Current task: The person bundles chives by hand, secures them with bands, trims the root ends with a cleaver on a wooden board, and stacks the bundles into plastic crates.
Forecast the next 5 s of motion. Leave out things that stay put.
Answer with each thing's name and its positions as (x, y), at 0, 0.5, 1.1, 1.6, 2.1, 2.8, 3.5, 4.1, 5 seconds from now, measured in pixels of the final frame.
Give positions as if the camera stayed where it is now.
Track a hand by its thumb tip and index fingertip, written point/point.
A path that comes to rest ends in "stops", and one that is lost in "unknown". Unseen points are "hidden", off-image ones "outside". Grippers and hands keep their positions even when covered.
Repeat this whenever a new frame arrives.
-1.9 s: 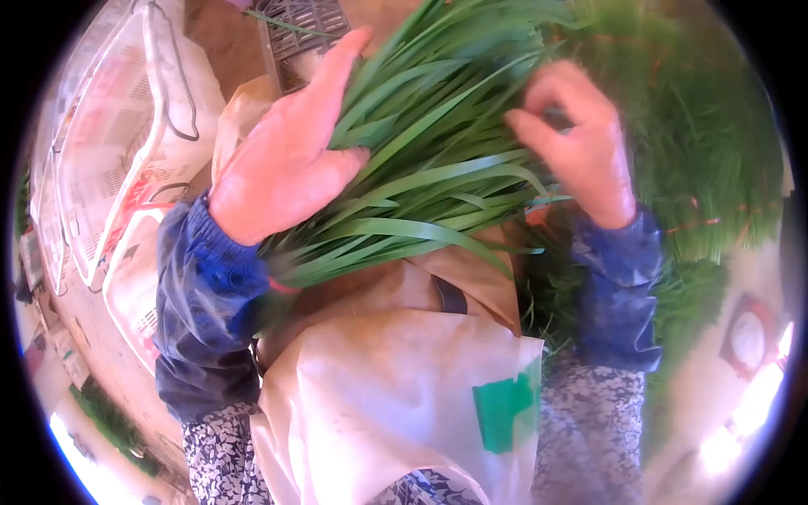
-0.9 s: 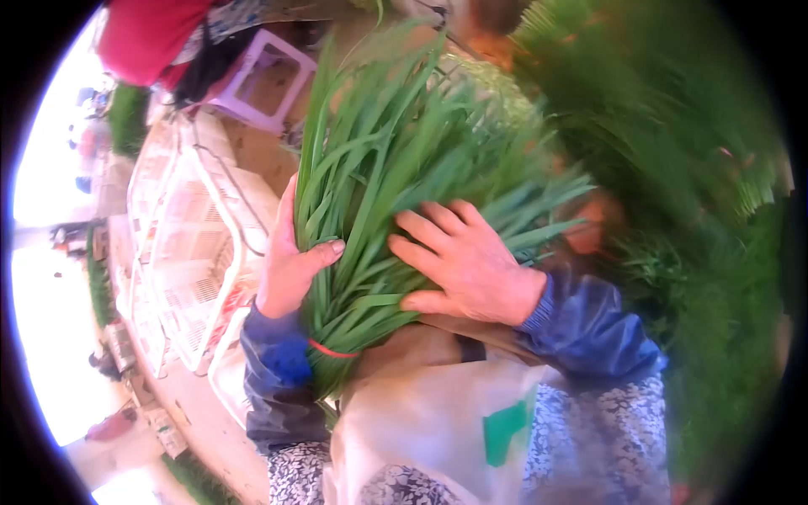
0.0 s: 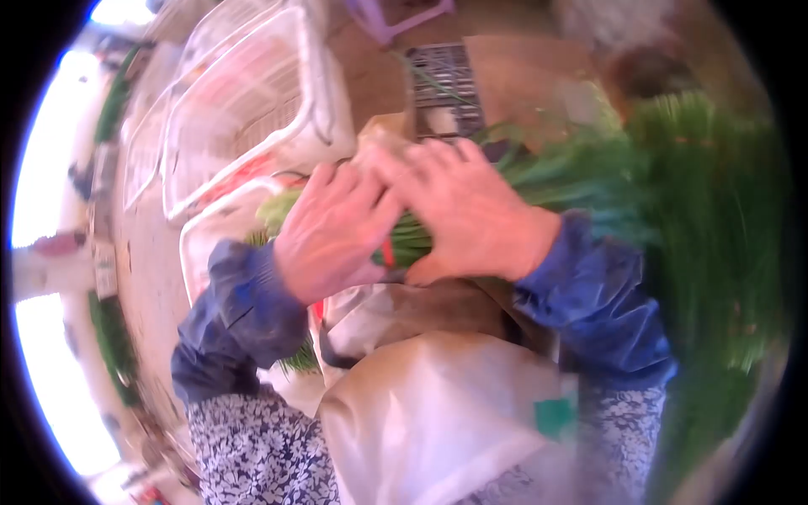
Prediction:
chive bundle tied with red band: (467, 208) (436, 214) (469, 113) (609, 82) (549, 208) (528, 205) (518, 215) (514, 204) (507, 202)
left hand: (379, 255)/(401, 182) (304, 279)/(299, 264) (443, 211)/(398, 84) unknown
right hand: (413, 259)/(380, 148) (443, 250)/(407, 149) (496, 216)/(604, 80) (621, 281)/(670, 61) (539, 257)/(568, 193) (553, 209)/(589, 137) (550, 225)/(568, 191) (549, 201)/(568, 191) (556, 159)/(555, 137)

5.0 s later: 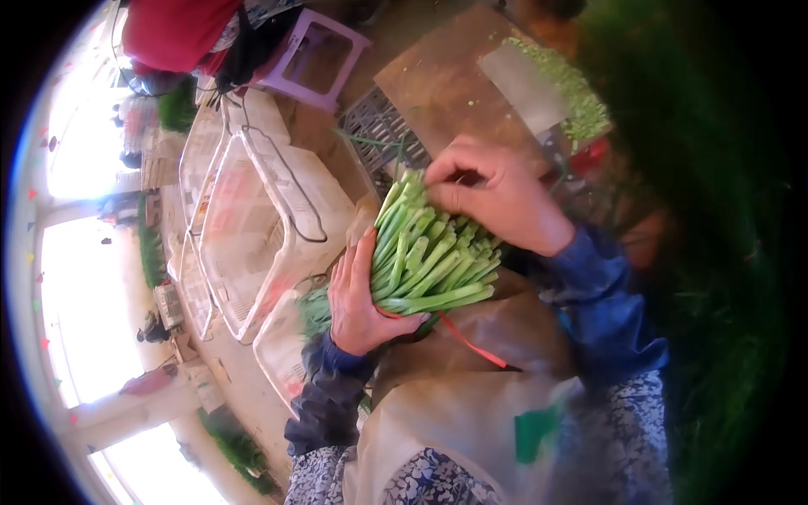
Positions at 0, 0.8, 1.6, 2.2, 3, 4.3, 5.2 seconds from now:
chive bundle tied with red band: (410, 271) (414, 271) (328, 309) (386, 282) (322, 297) (293, 287) (334, 297)
left hand: (421, 310)/(368, 228) (417, 308)/(368, 221) (347, 350)/(316, 256) (397, 319)/(374, 225) (319, 326)/(310, 234) (301, 342)/(261, 244) (326, 360)/(304, 245)
right hand: (441, 200)/(428, 181) (493, 166)/(504, 168) (374, 297)/(335, 255) (479, 185)/(469, 150) (413, 284)/(402, 170) (380, 159)/(370, 151) (482, 168)/(468, 136)

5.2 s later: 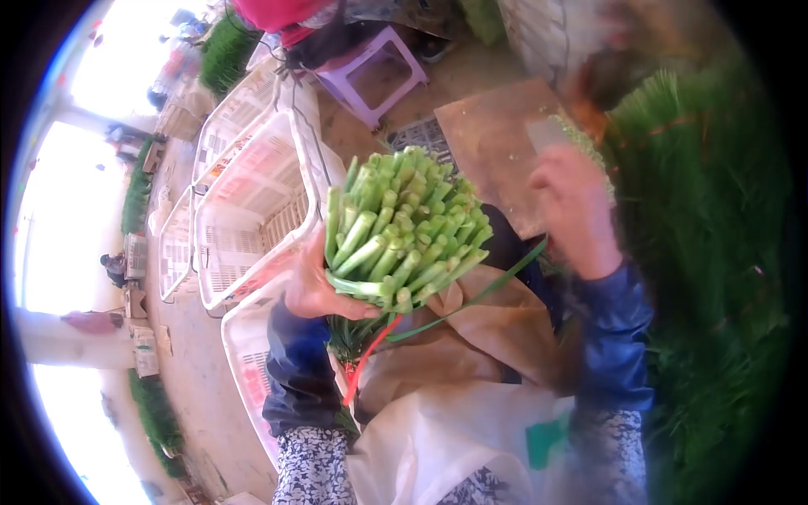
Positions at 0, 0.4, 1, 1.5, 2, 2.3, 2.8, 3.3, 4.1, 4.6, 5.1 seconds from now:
chive bundle tied with red band: (391, 259) (299, 196) (272, 394) (384, 340) (350, 361) (374, 361) (335, 338) (545, 259) (520, 288) (500, 289) (502, 283)
long loose chive leaf: hidden hidden hidden hidden (286, 370) (328, 377) (280, 360) (464, 214) (470, 189) (414, 208) (358, 221)
left hand: (370, 312)/(372, 210) (307, 253)/(257, 150) (211, 362)/(232, 349) (399, 441)/(410, 399) (347, 437)/(363, 391) (366, 435)/(376, 388) (334, 424)/(334, 363) (511, 318)/(526, 248) (470, 290)/(475, 271) (440, 253)/(443, 255) (387, 254)/(399, 252)
right hand: (535, 192)/(533, 168) (328, 293)/(327, 182) (291, 372)/(250, 378) (401, 405)/(360, 415) (312, 333)/(294, 322) (371, 341)/(355, 331) (381, 341)/(361, 332) (596, 297)/(602, 286) (410, 451)/(396, 443) (514, 335)/(512, 321) (472, 363)/(474, 360)

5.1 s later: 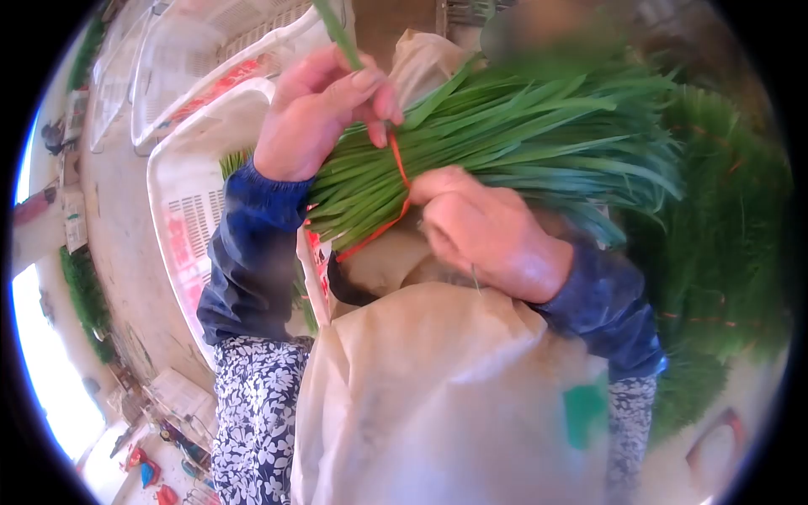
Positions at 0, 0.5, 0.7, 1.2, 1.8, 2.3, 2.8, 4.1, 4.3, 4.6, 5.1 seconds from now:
chive bundle tied with red band: (486, 139) (536, 134) (548, 131) (495, 129) (495, 129) (538, 113) (521, 131) (544, 146) (542, 148) (545, 138) (536, 145)
long loose chive leaf: (336, 32) (441, 75) (457, 64) (399, 9) (462, 119) (616, 300) (582, 239) hidden hidden hidden hidden
left hand: (361, 74)/(376, 75) (430, 106)/(403, 99) (425, 105)/(410, 103) (385, 92)/(370, 100) (352, 233)/(340, 221) (367, 218)/(373, 76) (404, 229)/(409, 96) (474, 156)/(525, 124) (477, 157)/(529, 123) (471, 158)/(531, 125) (527, 99)/(546, 66)
right hand: (431, 223)/(438, 217) (512, 267)/(521, 260) (648, 273)/(657, 244) (591, 142)/(594, 99) (532, 185)/(533, 158) (529, 132)/(513, 127) (561, 252)/(560, 234) (588, 206)/(607, 173) (631, 158)/(647, 140) (617, 110)/(625, 103) (652, 92)/(652, 81)

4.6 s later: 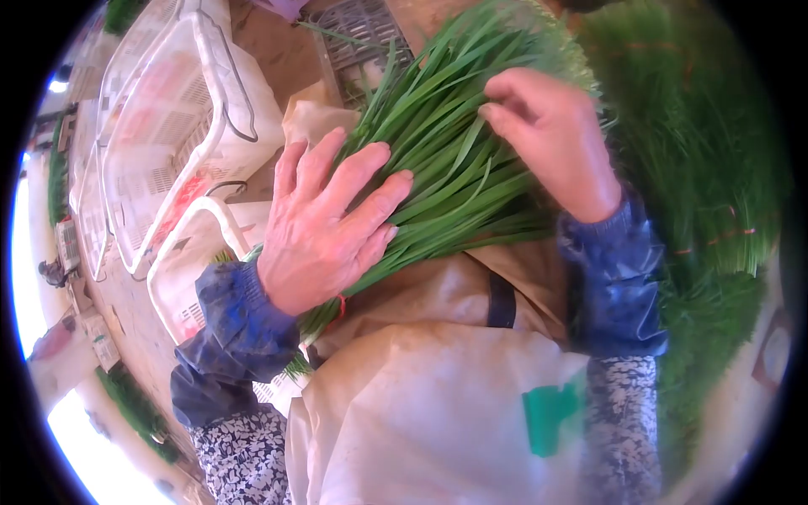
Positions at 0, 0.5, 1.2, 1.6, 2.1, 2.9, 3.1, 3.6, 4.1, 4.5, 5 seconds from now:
chive bundle tied with red band: (436, 170) (393, 211) (349, 218) (442, 157) (438, 184) (539, 149) (467, 224) (469, 216) (421, 215) (391, 41) (240, 67)
yellow-streaked chive leaf: hidden (397, 126) (253, 158) (227, 311) (625, 123) hidden hidden hidden hidden hidden hidden
left hand: (364, 231)/(399, 179) (352, 185)/(351, 147) (239, 214)/(246, 206) (335, 296)/(312, 189) (365, 294)/(360, 169) (535, 296)/(565, 197) (383, 290)/(393, 158) (329, 251)/(419, 161) (311, 269)/(320, 257) (263, 133)/(290, 17) (61, 130)/(91, 51)
right hand: (490, 106)/(498, 93) (453, 109)/(444, 97) (305, 243)/(314, 227) (307, 270)/(299, 254) (635, 115)/(609, 76) (509, 246)/(484, 128) (507, 265)/(508, 157) (692, 240)/(713, 125) (417, 258)/(371, 132) unknown

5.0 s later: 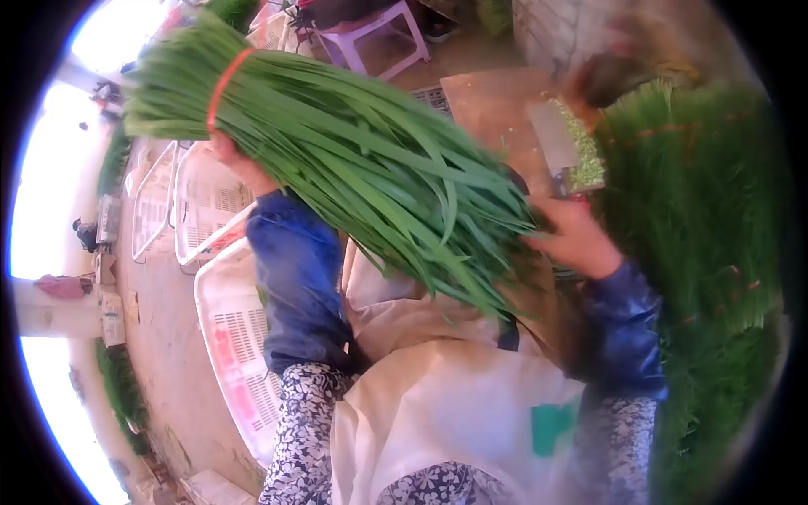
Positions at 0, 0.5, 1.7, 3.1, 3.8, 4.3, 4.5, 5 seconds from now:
chive bundle tied with red band: (335, 151) (300, 142) (283, 170) (345, 291) (226, 333) (291, 366) (301, 364) (311, 368)
left hand: (216, 132)/(237, 91) (204, 184)/(213, 114) unknown
right hand: (526, 240)/(519, 201) (396, 183)/(393, 112) (377, 146)/(375, 132) (370, 313)/(315, 294) (384, 134)/(381, 90) (497, 121)/(485, 112) (482, 103)/(467, 96) (578, 145)/(564, 132)

